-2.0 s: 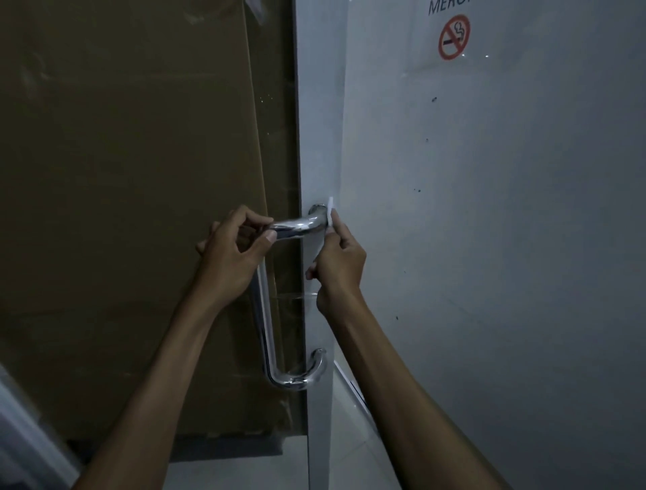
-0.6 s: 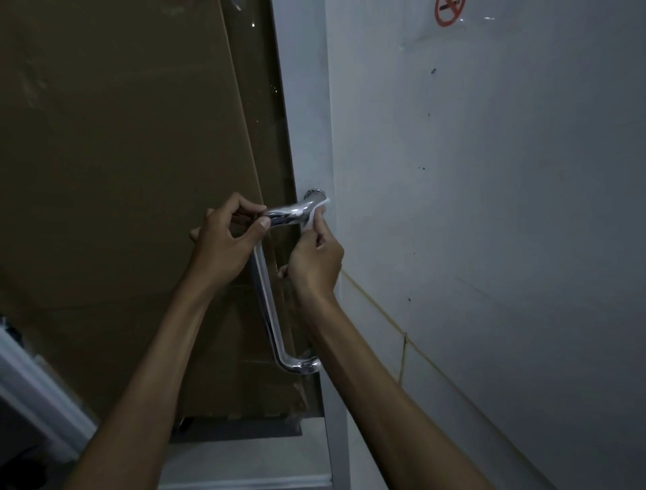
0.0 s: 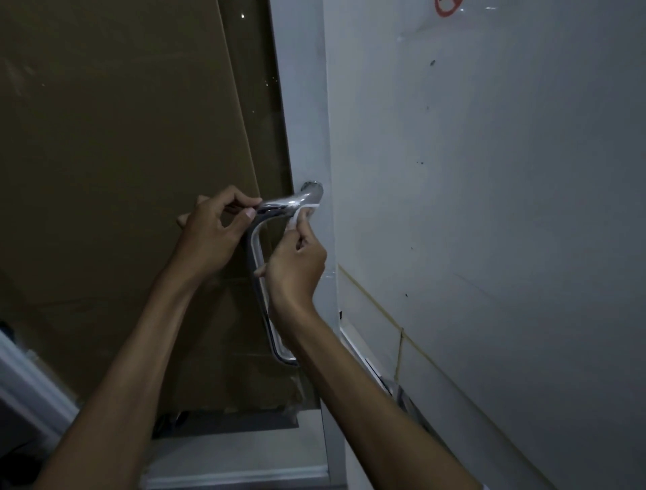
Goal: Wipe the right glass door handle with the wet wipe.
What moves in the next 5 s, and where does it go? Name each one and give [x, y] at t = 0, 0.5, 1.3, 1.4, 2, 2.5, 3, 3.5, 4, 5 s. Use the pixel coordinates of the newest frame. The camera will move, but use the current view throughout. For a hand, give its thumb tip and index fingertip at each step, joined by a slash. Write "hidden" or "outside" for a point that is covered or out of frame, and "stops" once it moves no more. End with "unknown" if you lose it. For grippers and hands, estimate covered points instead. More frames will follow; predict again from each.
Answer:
white wet wipe: [301, 212] [292, 217] [257, 235] [257, 234] [255, 239] [258, 257] [260, 254] [265, 270] [261, 284] [265, 300]
left hand: [251, 204]/[260, 201] [250, 206]/[258, 204] [250, 210]/[257, 208] [249, 210]/[257, 208] [250, 211]/[257, 208] [248, 215]/[255, 210] [247, 215]/[255, 212] [247, 216]/[254, 212] [243, 214]/[252, 206] [254, 224]/[253, 210]
right hand: [297, 227]/[304, 207] [288, 224]/[295, 213] [255, 254]/[252, 231] [261, 252]/[252, 232] [264, 265]/[256, 240] [264, 281]/[261, 253] [262, 276]/[261, 251] [267, 293]/[268, 267] [260, 309]/[261, 280] [266, 315]/[255, 314]

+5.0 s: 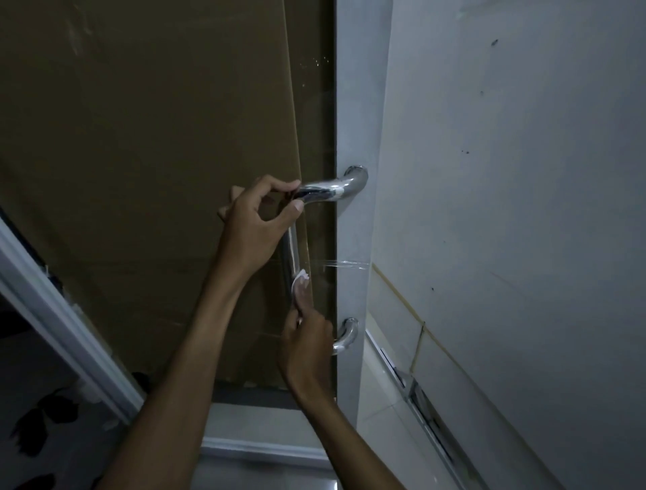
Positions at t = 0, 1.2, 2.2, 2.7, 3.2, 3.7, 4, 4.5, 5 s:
white wet wipe: [300, 279] [304, 293] [305, 316] [305, 319] [306, 326] [323, 342] [327, 341] [337, 335] [342, 332]
right hand: [300, 294]/[289, 292] [306, 306]/[296, 308] [304, 322]/[287, 344] [309, 340]/[307, 320] [307, 349]/[301, 323] [322, 393]/[323, 344] [335, 385]/[329, 341] [352, 355]/[334, 328] [359, 346]/[341, 322]

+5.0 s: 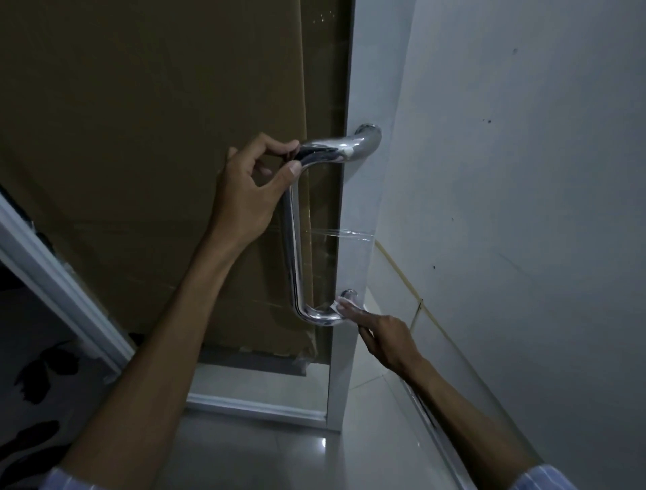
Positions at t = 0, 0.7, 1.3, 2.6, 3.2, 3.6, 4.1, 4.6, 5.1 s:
white wet wipe: [340, 306] [346, 297] [352, 305] [336, 106] [336, 127] [326, 128] [307, 145] [307, 137] [292, 148]
left hand: [296, 162]/[295, 151] [296, 162]/[297, 152] [299, 161]/[299, 148] [334, 102]/[328, 113] [340, 138]/[348, 140] [323, 152]/[332, 141] [310, 152]/[312, 149] [300, 157]/[309, 140] [284, 170]/[284, 139]
right hand: [357, 321]/[340, 296] [361, 312]/[347, 286] [369, 320]/[351, 301] [385, 139]/[375, 137] [370, 148]/[367, 120] [373, 161]/[360, 118] [379, 182]/[355, 127] [372, 174]/[353, 125] [373, 180]/[355, 125]

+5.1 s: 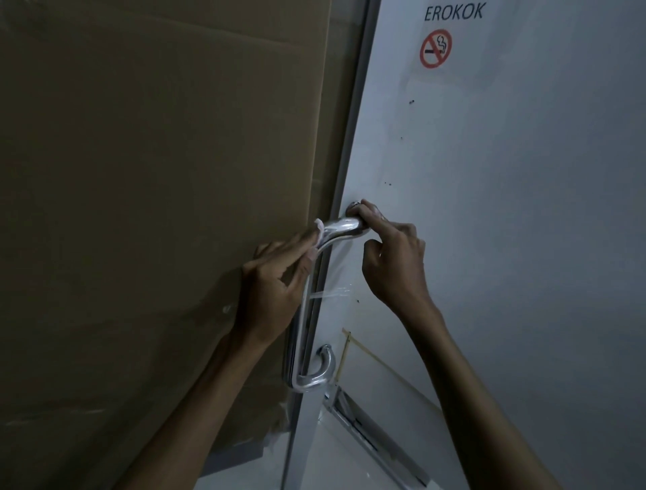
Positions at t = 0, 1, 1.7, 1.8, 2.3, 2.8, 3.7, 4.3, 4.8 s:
white wet wipe: [319, 230] [307, 231] [297, 243] [298, 242] [294, 254] [294, 271] [299, 267] [310, 277] [286, 307]
left hand: [312, 251]/[309, 223] [305, 250]/[306, 232] [313, 276]/[306, 259] [312, 268]/[307, 252] [301, 287]/[288, 263] [307, 311]/[285, 279] [320, 325]/[294, 278] [309, 332]/[300, 286] [293, 317]/[300, 299]

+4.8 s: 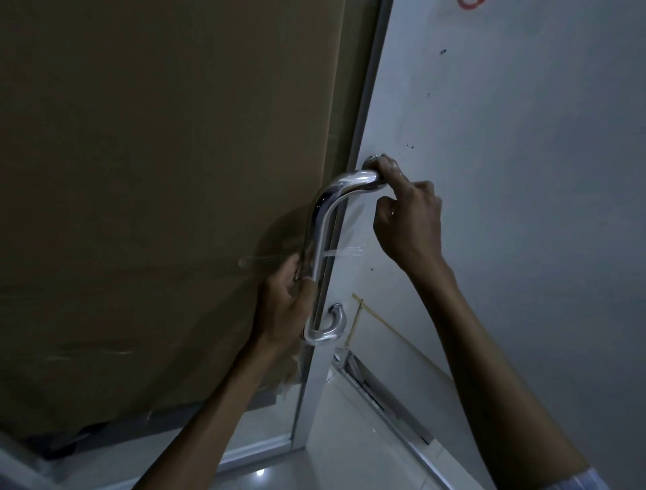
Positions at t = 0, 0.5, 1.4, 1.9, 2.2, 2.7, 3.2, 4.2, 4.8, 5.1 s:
white wet wipe: [301, 265] [306, 288] [313, 322] [314, 324] [301, 341] [305, 239] [307, 225] [336, 223] [366, 198] [373, 189]
left hand: [307, 275]/[315, 258] [302, 293]/[316, 269] [310, 336]/[311, 324] [313, 343]/[312, 333] [307, 347]/[308, 326] [333, 258]/[325, 224] [320, 261]/[311, 225] [318, 243]/[307, 227] [316, 243]/[309, 234] [316, 243]/[308, 235]
right hand: [393, 205]/[380, 160] [396, 209]/[381, 163] [395, 209]/[384, 161] [395, 208]/[382, 163] [393, 208]/[381, 163] [393, 207]/[382, 161] [391, 202]/[383, 157] [339, 242]/[323, 217] [383, 200]/[376, 200] [398, 189]/[368, 184]

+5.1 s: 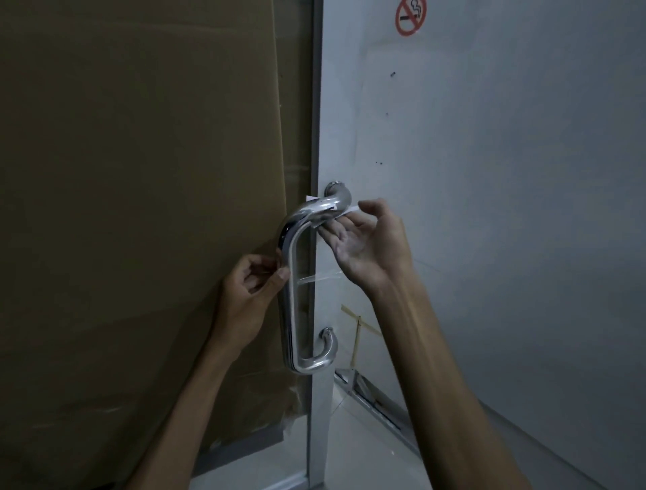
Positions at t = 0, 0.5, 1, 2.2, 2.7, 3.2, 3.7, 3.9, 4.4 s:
white wet wipe: [331, 214] [349, 202] [300, 248] [310, 360] [325, 336] [324, 340] [339, 334] [335, 333] [330, 328]
left hand: [285, 272]/[278, 265] [285, 272]/[276, 263] [281, 273]/[276, 271] [287, 312]/[288, 321] [289, 319]/[290, 326] [288, 319]/[291, 321] [288, 319]/[290, 323] stops
right hand: [354, 211]/[327, 209] [360, 202]/[336, 198] [301, 271]/[298, 247] [305, 380]/[308, 354] [316, 343]/[319, 340] [315, 346]/[322, 341] [345, 332]/[325, 359] [347, 329]/[332, 349] [345, 323]/[332, 335]

